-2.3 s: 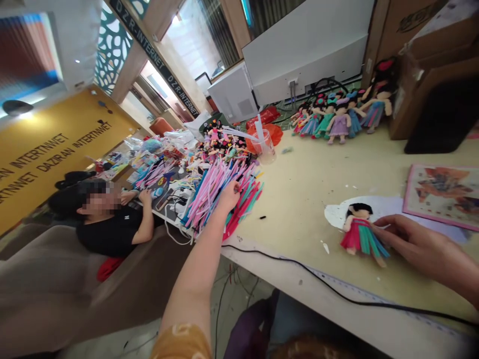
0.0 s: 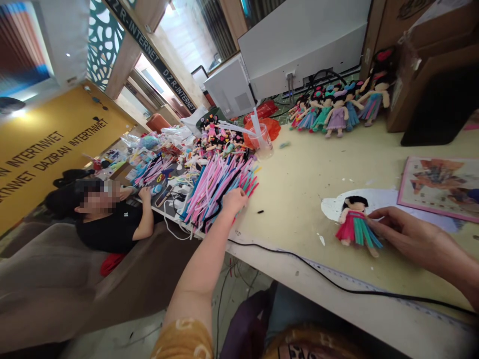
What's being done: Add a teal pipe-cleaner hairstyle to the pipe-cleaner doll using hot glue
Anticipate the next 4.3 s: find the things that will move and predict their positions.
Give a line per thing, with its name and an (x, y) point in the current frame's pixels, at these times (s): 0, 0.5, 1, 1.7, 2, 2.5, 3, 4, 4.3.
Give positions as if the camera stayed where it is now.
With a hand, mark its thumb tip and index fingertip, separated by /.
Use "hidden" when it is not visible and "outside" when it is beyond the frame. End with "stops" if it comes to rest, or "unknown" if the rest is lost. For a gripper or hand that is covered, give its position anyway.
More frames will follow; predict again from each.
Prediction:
short teal pipe cleaner: hidden hidden (241, 180) (360, 193) (358, 190) (362, 192) (361, 196) (353, 190) (354, 189)
left hand: (244, 196)/(245, 198) (231, 195)/(235, 193) (239, 192)/(239, 185) (350, 189)/(348, 187) (327, 182)/(331, 179) (348, 194)/(345, 200) (360, 206)/(349, 209) (350, 195)/(345, 196) (352, 194)/(344, 194)

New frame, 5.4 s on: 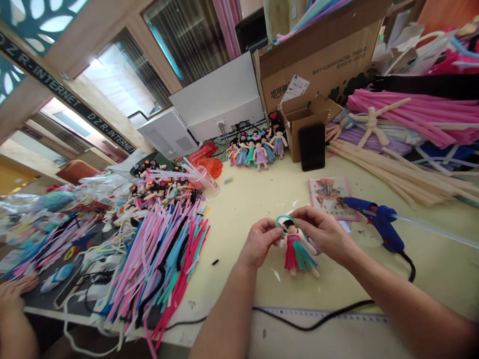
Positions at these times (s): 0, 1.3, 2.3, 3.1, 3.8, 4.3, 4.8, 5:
short teal pipe cleaner: (282, 217) (286, 220) (283, 224) (287, 225) (287, 223) (301, 204) stops
left hand: (283, 229)/(282, 229) (288, 230)/(284, 231) (286, 228)/(284, 231) (286, 228)/(285, 225) (279, 217)/(278, 215) (275, 142)/(275, 139) (279, 140)/(274, 131) (274, 138)/(266, 130)
right hand: (292, 220)/(289, 219) (288, 225)/(294, 227) (288, 230)/(293, 232) (289, 232)/(293, 229) (288, 224)/(295, 226) (300, 205)/(307, 211) (298, 205)/(301, 213) (298, 205)/(301, 213)

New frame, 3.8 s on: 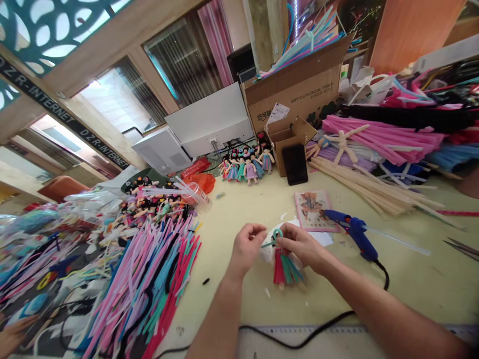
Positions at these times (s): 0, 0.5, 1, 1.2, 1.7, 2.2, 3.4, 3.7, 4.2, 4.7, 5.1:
short teal pipe cleaner: (275, 236) (288, 217) (286, 218) (286, 218) (284, 220) (284, 220) (282, 222) stops
pipe-cleaner doll in lilac dress: (250, 170) (250, 170) (250, 170) (250, 170) (250, 170) (250, 170) (250, 170) (250, 170) (246, 168) (269, 157) (268, 159)
pipe-cleaner doll in blue dress: hidden hidden hidden (260, 156) (256, 156) (259, 158) (253, 158) (255, 165) stops
left hand: (267, 230)/(266, 228) (263, 159)/(263, 156) (267, 156)/(262, 149) (262, 154)/(255, 147) (263, 154)/(256, 148) (267, 156)/(263, 156) (261, 157)/(258, 156) (250, 170)/(245, 171) (249, 176)/(241, 171) (270, 165)/(262, 162) (272, 169)/(266, 168)
right hand: (275, 238)/(282, 239) (286, 218)/(293, 223) (285, 218)/(289, 226) (285, 218)/(289, 226) (284, 221)/(288, 227) (283, 222)/(288, 228) (283, 224)/(288, 230) (282, 224)/(287, 230) stops

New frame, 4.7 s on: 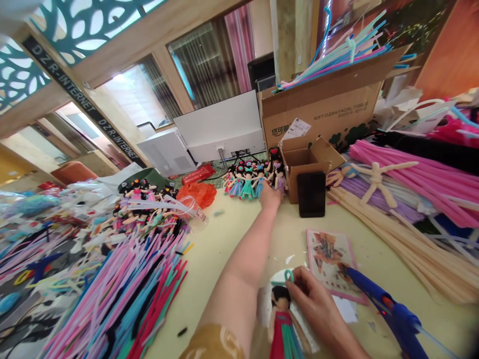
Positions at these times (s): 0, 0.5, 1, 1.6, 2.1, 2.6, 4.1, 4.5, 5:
short teal pipe cleaner: (287, 276) (286, 276) (285, 278) (286, 277) (288, 275) (287, 292) (276, 294) stops
right hand: (286, 280)/(292, 288) (286, 282)/(291, 289) (286, 282)/(291, 290) (287, 282)/(292, 290) (289, 279)/(293, 285) (284, 303)/(290, 300) (286, 304)/(289, 313) (284, 303)/(288, 311) (282, 304)/(283, 305)

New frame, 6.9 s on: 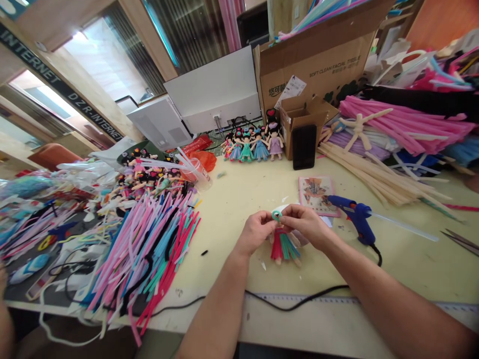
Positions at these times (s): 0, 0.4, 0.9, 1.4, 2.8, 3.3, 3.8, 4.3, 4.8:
left hand: (281, 222)/(278, 222) (280, 221)/(276, 221) (279, 220)/(277, 220) (280, 221)/(278, 219) (277, 222)/(280, 211) (277, 223)/(279, 214) (279, 226)/(280, 218) (280, 225)/(280, 217) (277, 220)/(280, 212)
right hand: (276, 219)/(283, 220) (278, 213)/(279, 219) (278, 219)/(280, 219) (279, 218)/(281, 217) (278, 219)/(285, 221) (278, 223)/(287, 228) stops

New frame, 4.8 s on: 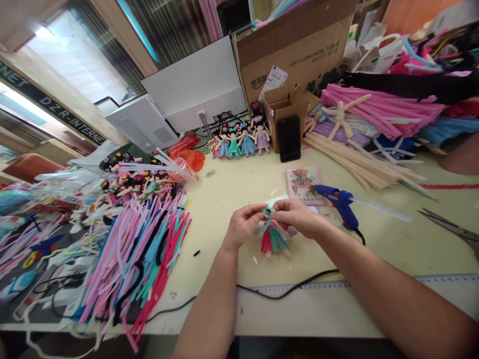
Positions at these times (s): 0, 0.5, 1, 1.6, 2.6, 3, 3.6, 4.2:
left hand: (264, 214)/(267, 206) (268, 218)/(269, 209) (266, 218)/(267, 216) (265, 216)/(269, 216) (263, 210)/(263, 216) (265, 212)/(263, 216) (263, 211)/(263, 215) (271, 219)/(266, 214)

